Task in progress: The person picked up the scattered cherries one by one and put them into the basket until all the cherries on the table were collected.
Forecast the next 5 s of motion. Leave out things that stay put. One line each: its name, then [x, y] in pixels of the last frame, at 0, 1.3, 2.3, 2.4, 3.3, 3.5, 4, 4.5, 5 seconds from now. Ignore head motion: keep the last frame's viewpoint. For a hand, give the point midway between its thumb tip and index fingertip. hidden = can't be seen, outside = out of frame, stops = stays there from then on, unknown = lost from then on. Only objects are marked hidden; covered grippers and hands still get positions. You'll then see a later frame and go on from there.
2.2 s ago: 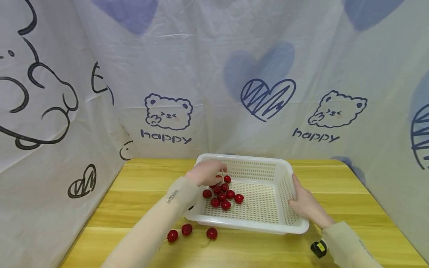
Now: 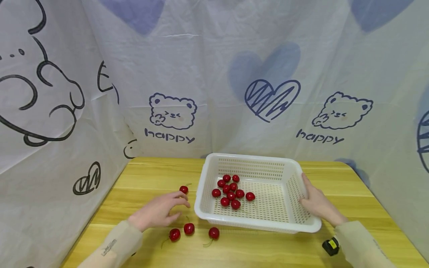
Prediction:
red cherry: [189, 229] [190, 229] [183, 226] [183, 226] [183, 223] [181, 221] [176, 212] [175, 200] [178, 181]
left hand: [186, 206] [193, 226] [190, 223] [190, 223] [186, 221] [184, 220] [178, 214] [179, 201] [182, 185]

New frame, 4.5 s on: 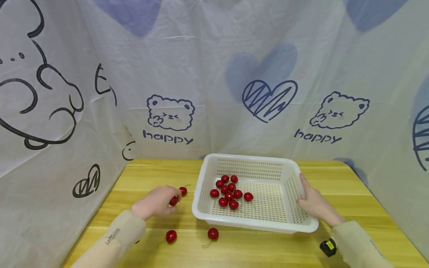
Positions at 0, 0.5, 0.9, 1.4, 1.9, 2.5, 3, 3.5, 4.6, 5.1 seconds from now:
red cherry: [173, 200] [176, 182] [193, 174] [217, 169] [232, 173] [250, 176] [254, 182] [253, 188] [244, 193] [241, 191]
left hand: [177, 201] [180, 185] [198, 176] [218, 173] [232, 175] [249, 179] [253, 184] [251, 190] [242, 193] [237, 193]

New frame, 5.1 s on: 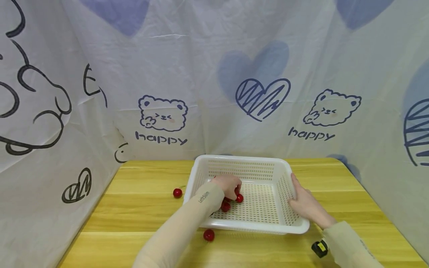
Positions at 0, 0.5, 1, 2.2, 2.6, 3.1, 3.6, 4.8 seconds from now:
left hand: [233, 193] [235, 188] [233, 188] [234, 186] [220, 176] [197, 173] [179, 181] [173, 230]

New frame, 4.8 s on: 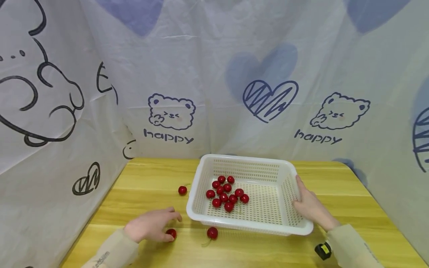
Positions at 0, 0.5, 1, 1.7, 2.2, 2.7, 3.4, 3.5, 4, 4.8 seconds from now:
red cherry: [172, 234] [171, 234] [171, 233] [172, 230] [169, 219] [172, 192] [220, 170] [224, 170] [234, 173] [237, 184]
left hand: [178, 226] [178, 230] [177, 231] [179, 229] [177, 219] [182, 193] [223, 170] [227, 170] [236, 171] [237, 181]

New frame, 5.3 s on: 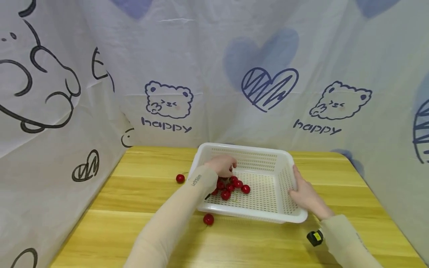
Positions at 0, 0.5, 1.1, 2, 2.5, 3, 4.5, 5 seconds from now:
left hand: [232, 169] [229, 164] [215, 151] [185, 160] [182, 171] [184, 177] [180, 183] [178, 180]

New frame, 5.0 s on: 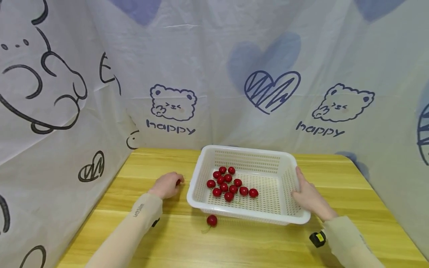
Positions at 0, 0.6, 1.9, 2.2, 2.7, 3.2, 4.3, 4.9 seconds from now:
red cherry: [178, 182] [175, 173] [211, 150] [220, 155] [233, 164] [242, 174] [249, 189] [239, 205]
left hand: [182, 182] [178, 173] [214, 150] [224, 155] [237, 164] [244, 174] [250, 190] [250, 187]

